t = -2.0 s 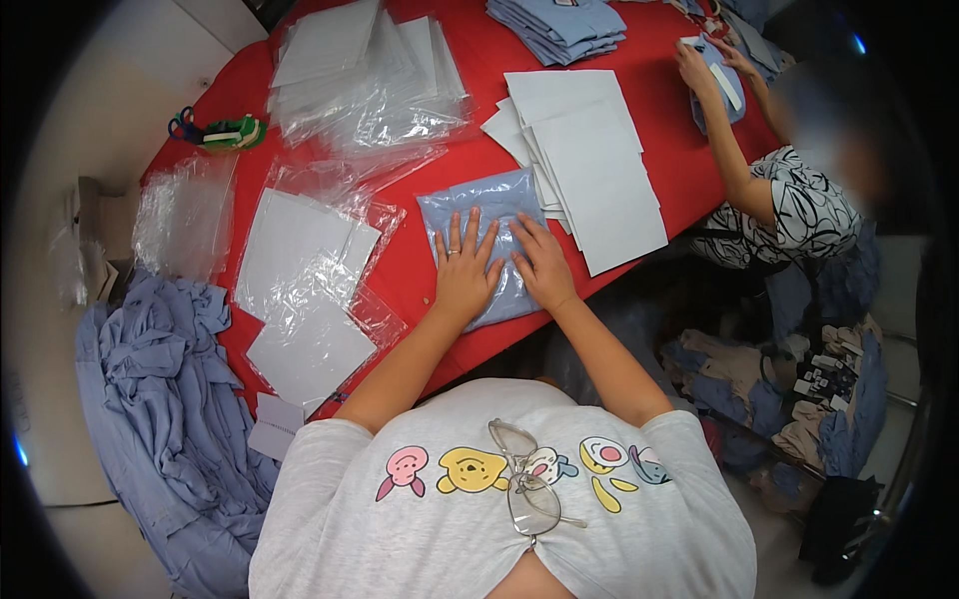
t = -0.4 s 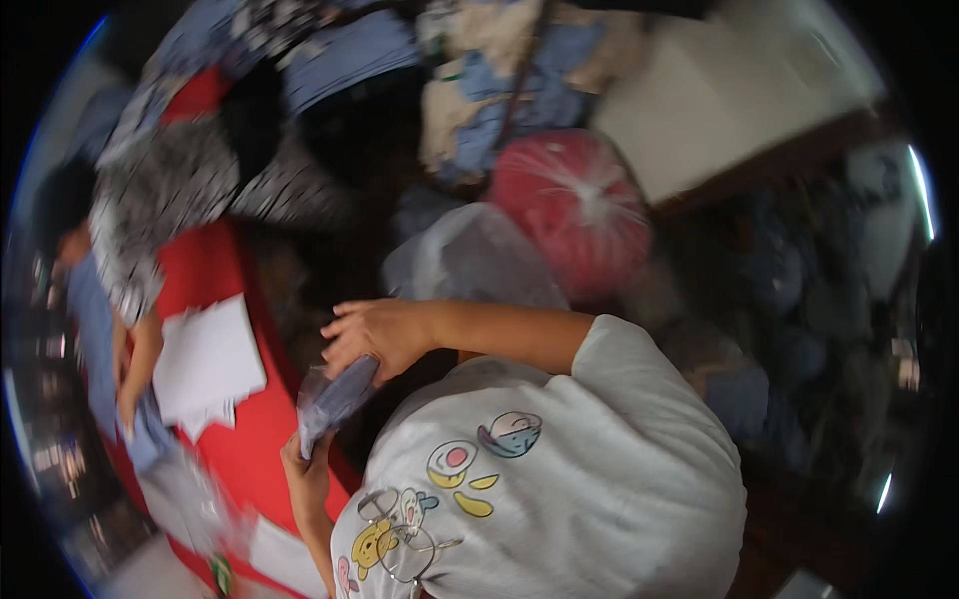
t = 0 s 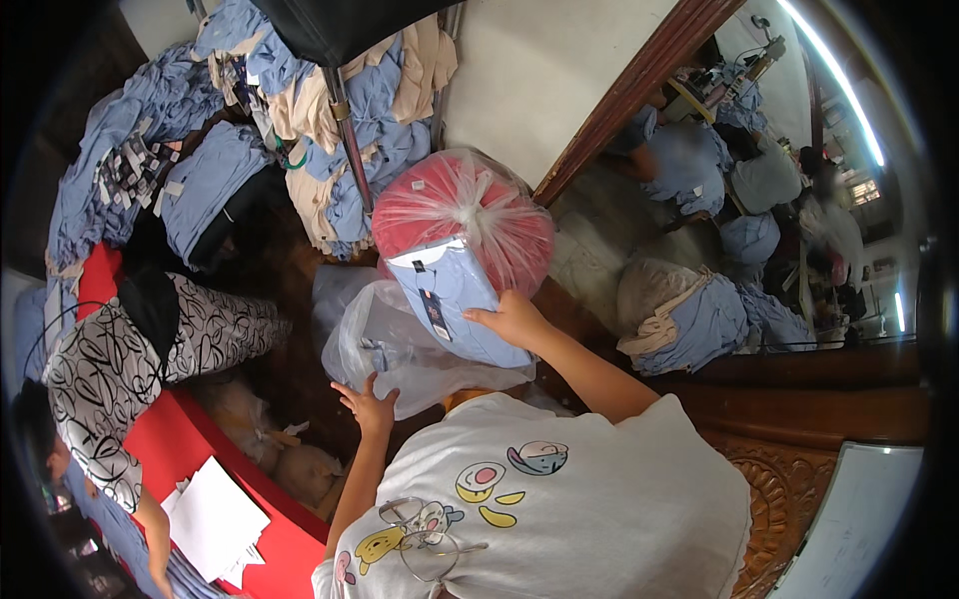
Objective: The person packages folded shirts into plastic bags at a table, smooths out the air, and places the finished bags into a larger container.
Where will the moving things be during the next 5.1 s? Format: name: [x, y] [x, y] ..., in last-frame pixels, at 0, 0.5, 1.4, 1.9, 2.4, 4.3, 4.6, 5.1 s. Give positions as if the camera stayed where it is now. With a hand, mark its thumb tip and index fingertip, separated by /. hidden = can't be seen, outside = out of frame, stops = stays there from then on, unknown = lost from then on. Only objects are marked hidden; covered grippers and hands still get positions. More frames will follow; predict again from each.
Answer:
bagged folded blue shirt: [457, 304] [388, 377] hidden hidden hidden hidden hidden hidden
folded blue shirt with hang tag: outside outside outside outside outside [185, 588] [186, 589] [310, 587]
clear plastic shirt bag: outside outside outside outside outside [285, 500] [287, 497] [268, 507]
large translucent plastic sack: [408, 344] [411, 360] [388, 333] [322, 457] stops
left hand: [394, 392]/[372, 373] [407, 424]/[378, 411] [333, 422]/[295, 418] [356, 529]/[342, 529] outside outside/[197, 593] outside [329, 590]/[330, 591]
right hand: [465, 314]/[490, 322] [412, 385]/[416, 381] [366, 298]/[349, 272] [337, 447]/[319, 449] [319, 593]/[312, 594] [272, 462]/[259, 456] [276, 457]/[264, 450] [238, 453]/[226, 449]

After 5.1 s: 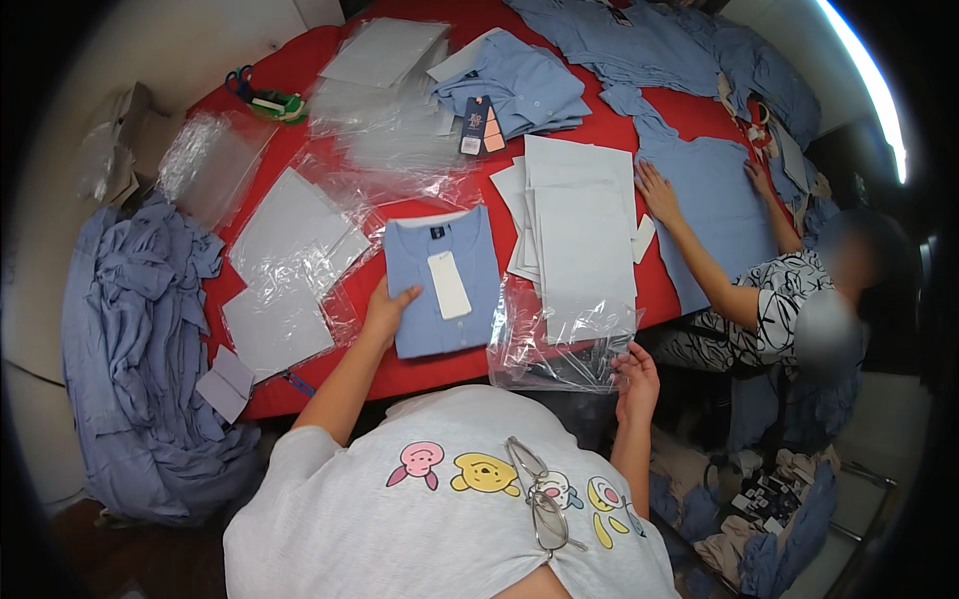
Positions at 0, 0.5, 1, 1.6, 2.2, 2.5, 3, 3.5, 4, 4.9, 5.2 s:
folded blue shirt with hang tag: [444, 282] [435, 332] stops
clear plastic shirt bag: [560, 341] [558, 378] [506, 339] [457, 349] [532, 385] [531, 412] [518, 409] [528, 401] [481, 431] [473, 416] [491, 411]
left hand: [419, 288]/[409, 271] [464, 343]/[444, 300] [425, 296]/[479, 297] [388, 325]/[399, 304] [493, 400]/[506, 373] [514, 430]/[527, 397] [488, 424]/[465, 421] [470, 445]/[458, 439] [418, 364]/[420, 354] [460, 330]/[448, 289] [477, 427]/[468, 422]
right hand: [623, 366]/[631, 346] [599, 333]/[587, 336] [601, 340]/[575, 329] [557, 404]/[552, 385] [559, 358]/[553, 350] [550, 393]/[541, 389] [552, 366]/[545, 361] [598, 322]/[591, 316] [515, 420]/[509, 412] [498, 432]/[498, 425] [514, 420]/[507, 407]

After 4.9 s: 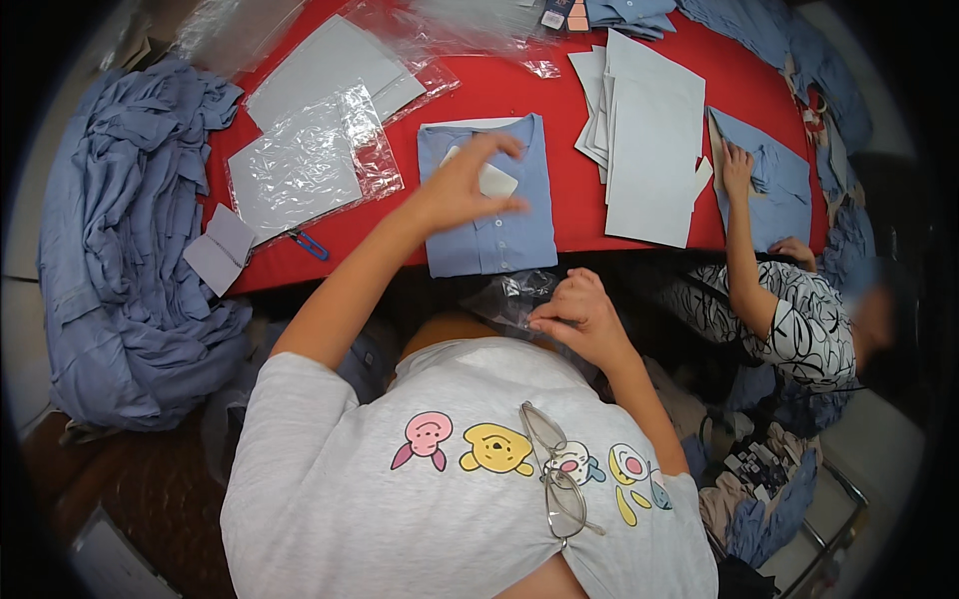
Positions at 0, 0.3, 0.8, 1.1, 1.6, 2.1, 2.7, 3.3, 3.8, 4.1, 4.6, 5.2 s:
clear plastic shirt bag: [512, 304] [531, 303] [516, 288] [499, 285] [486, 287] [494, 283] [498, 280] [493, 275] [496, 259] [496, 234] [499, 222] [497, 219]
left hand: [522, 204]/[516, 157] [513, 318]/[503, 310] [472, 298]/[474, 292] [443, 275]/[441, 273] [415, 253]/[411, 251] [437, 222]/[442, 194] [452, 231]/[463, 206] [443, 229]/[438, 222] [437, 195]/[434, 186] [435, 181]/[431, 177] [432, 130]/[428, 125] [440, 158]/[440, 147]
right hand: [539, 326]/[541, 319] [559, 316]/[554, 300] [572, 254]/[566, 252] [553, 233]/[548, 230] [541, 240]/[539, 232] [560, 232]/[560, 230] [565, 232]/[563, 232] [563, 226]/[562, 217] [563, 190]/[563, 186] [557, 168]/[557, 165] [549, 121]/[552, 116] [469, 108]/[471, 105]

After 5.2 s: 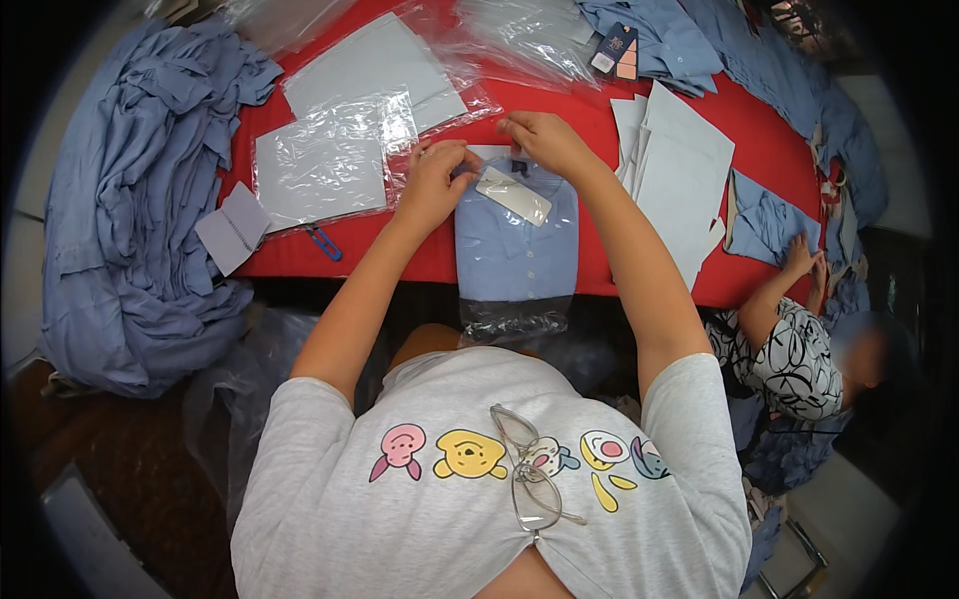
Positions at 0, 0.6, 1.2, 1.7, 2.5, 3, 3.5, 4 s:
folded blue shirt with hang tag: [515, 223] [517, 225] [520, 227] [516, 227] [510, 228] [569, 127] [522, 183] [523, 164]
clear plastic shirt bag: [515, 240] [514, 246] [515, 244] [514, 239] [510, 230] [575, 130] [523, 191] [522, 182]
left hand: [470, 175]/[472, 164] [471, 206]/[474, 193] [483, 175]/[483, 174] [473, 149]/[471, 149] [470, 163]/[466, 164] [494, 178]/[510, 152] [509, 251]/[531, 227] [531, 237]/[544, 215]
right hand: [505, 131]/[505, 128] [490, 196]/[504, 174] [520, 178]/[514, 173] [537, 177]/[544, 181] [540, 168]/[538, 171] [639, 196]/[642, 182] [538, 277]/[539, 271] [518, 303]/[519, 298]

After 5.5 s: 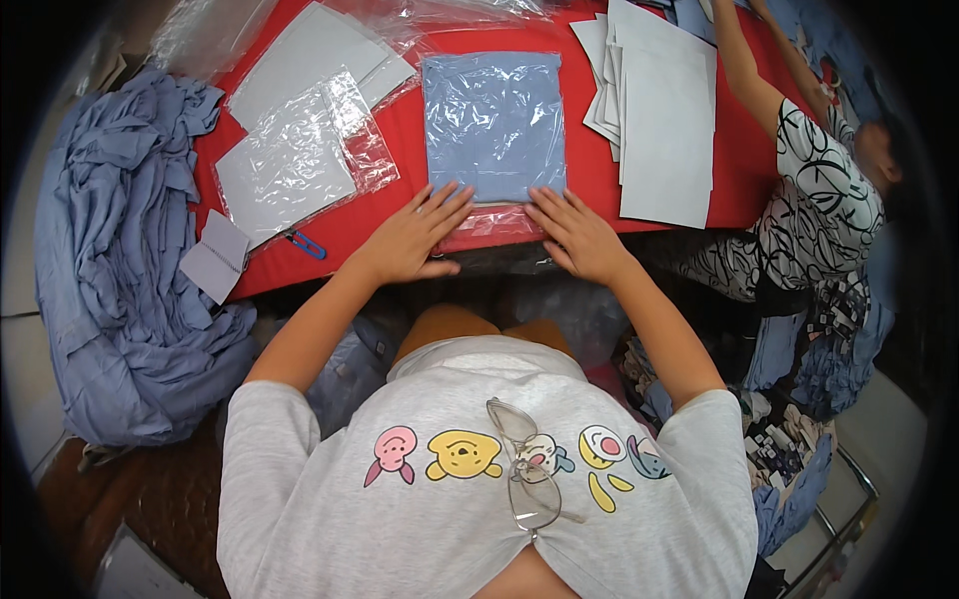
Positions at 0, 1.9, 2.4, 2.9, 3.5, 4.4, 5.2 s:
folded blue shirt with hang tag: [494, 129] [481, 116] [481, 112] [480, 118] [554, 332] [515, 487] [587, 369]
clear plastic shirt bag: [494, 144] [481, 116] [481, 112] [480, 118] [554, 332] [515, 487] [587, 369]
large translucent plastic sack: [566, 317] [566, 317] [566, 317] [566, 317] [566, 317] [566, 317] [572, 361]
left hand: [453, 251]/[475, 202] [487, 123]/[484, 82] [489, 120]/[485, 79] [486, 211]/[489, 149] [527, 334]/[527, 308] [520, 386]/[517, 383] [627, 358]/[647, 356]
right hand: [551, 238]/[529, 200] [491, 132]/[497, 88] [498, 126]/[504, 83] [520, 165]/[525, 172] [566, 371]/[567, 357] [513, 499]/[506, 505] [601, 388]/[599, 387]

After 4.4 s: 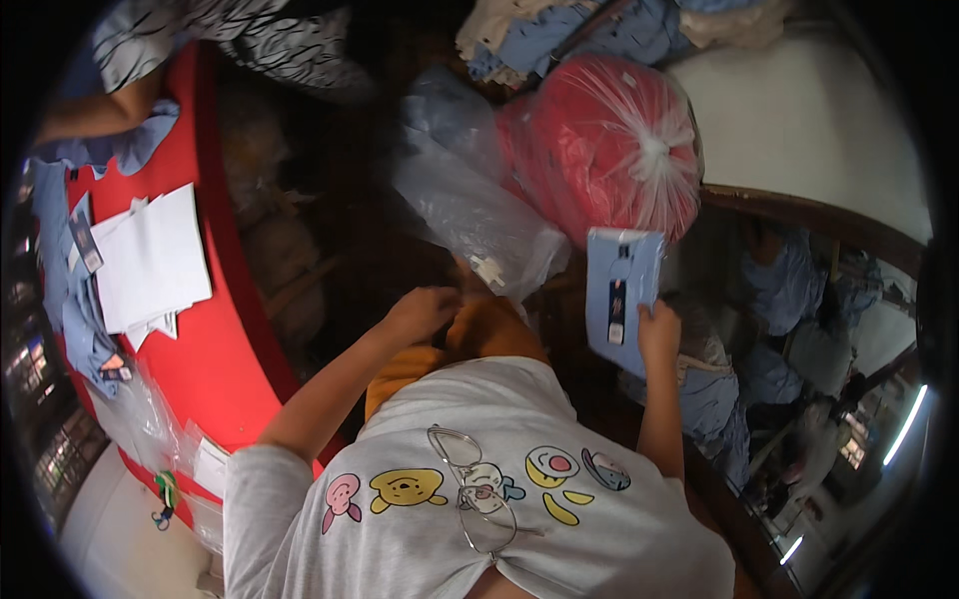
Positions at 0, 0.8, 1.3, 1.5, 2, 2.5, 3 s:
folded blue shirt with hang tag: [623, 297] [465, 186] [420, 149] hidden hidden hidden hidden
clear plastic shirt bag: [623, 297] [465, 186] [420, 149] hidden hidden hidden hidden
large translucent plastic sack: [472, 202] [462, 199] [432, 139] [448, 167] [416, 207] [292, 294] hidden
left hand: [456, 310]/[461, 303] [378, 200]/[372, 167] [367, 186]/[341, 125] [344, 180]/[320, 125] [381, 244]/[372, 207] [263, 490]/[256, 487] [300, 499]/[296, 495]
right hand: [640, 305]/[648, 313] [493, 161]/[495, 162] [439, 102]/[444, 82] [458, 117]/[465, 97] [470, 226]/[487, 226] [119, 319]/[127, 311] [91, 326]/[96, 304]

